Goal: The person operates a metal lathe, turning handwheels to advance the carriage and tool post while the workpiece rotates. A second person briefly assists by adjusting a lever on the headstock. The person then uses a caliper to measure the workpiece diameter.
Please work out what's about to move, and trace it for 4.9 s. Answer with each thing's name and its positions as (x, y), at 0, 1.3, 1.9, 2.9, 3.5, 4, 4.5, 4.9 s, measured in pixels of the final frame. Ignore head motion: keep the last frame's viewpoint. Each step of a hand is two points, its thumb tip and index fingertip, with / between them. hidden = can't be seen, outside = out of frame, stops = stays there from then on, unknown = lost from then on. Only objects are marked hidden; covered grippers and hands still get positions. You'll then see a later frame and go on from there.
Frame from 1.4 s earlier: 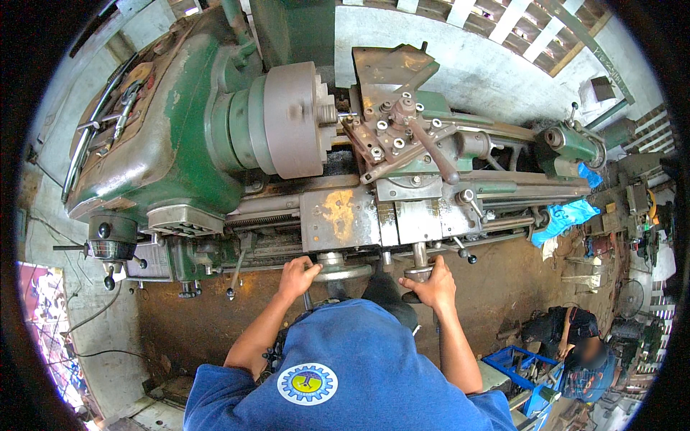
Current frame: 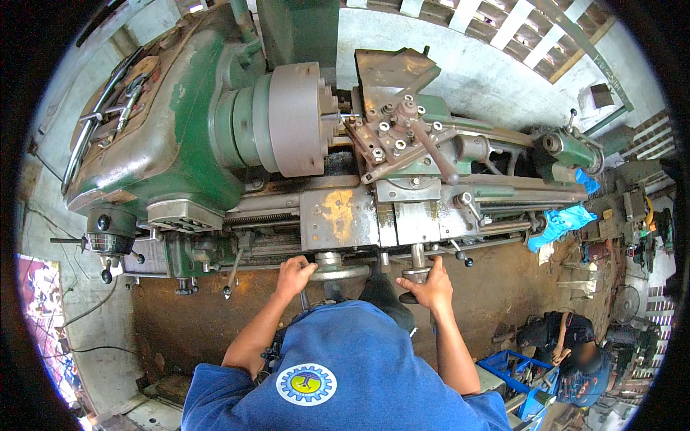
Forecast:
left hand: (314, 265)/(305, 269) (314, 266)/(305, 269) (339, 275)/(315, 276) (336, 276)/(314, 278) stops
right hand: (399, 282)/(434, 261) (422, 267)/(424, 267) (423, 270)/(427, 267) stops

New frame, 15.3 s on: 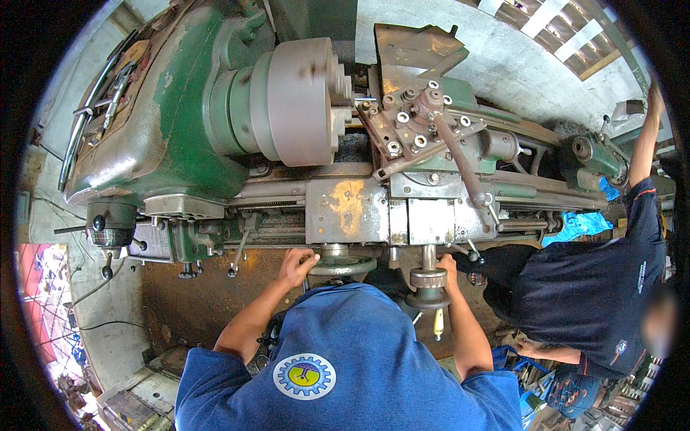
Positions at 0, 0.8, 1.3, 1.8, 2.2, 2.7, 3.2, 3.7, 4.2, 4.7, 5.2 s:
right hand: (430, 261)/(439, 261) (426, 262)/(436, 259) (425, 263)/(433, 261) (429, 262)/(436, 259) (429, 263)/(435, 260) (429, 263)/(435, 260) (435, 254)/(441, 256) (433, 255)/(439, 257) (435, 259)/(450, 256) (447, 279)/(433, 279) (454, 291)/(415, 282)

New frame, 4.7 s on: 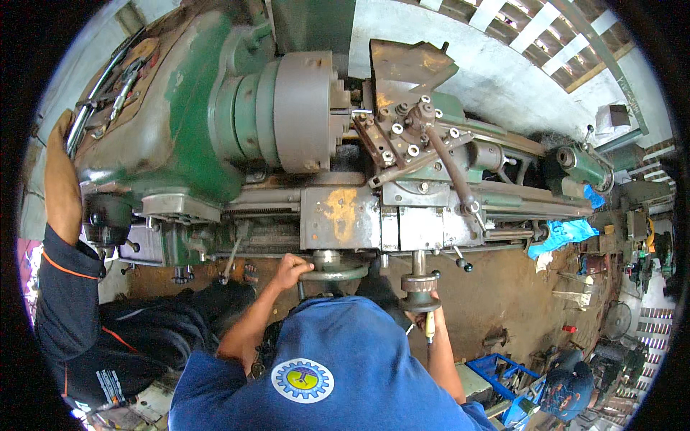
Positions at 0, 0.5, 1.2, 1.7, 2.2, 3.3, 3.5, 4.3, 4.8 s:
cross-slide handwheel with cream handle: (419, 297) (418, 297) (418, 295) (418, 297) (419, 295) (423, 295) (423, 295) (448, 296) (448, 296)
lathe carriage with tool post: (379, 215) (379, 215) (379, 215) (379, 212) (380, 213) (385, 212) (385, 212) (403, 219) (401, 217)
left hand: (311, 266)/(296, 274) (311, 263)/(293, 269) (309, 263)/(300, 271) (290, 253)/(310, 274) (324, 270)/(320, 284) (368, 288)/(365, 287) (332, 281)/(330, 276) (370, 283)/(362, 282) (372, 275)/(360, 275)
right hand: (436, 286)/(422, 287) (443, 296)/(405, 288) (445, 297)/(429, 285) (402, 316)/(432, 293) (423, 313)/(436, 294) (431, 310)/(436, 291) (429, 311)/(436, 290) (458, 275)/(476, 262) (458, 271)/(474, 261)

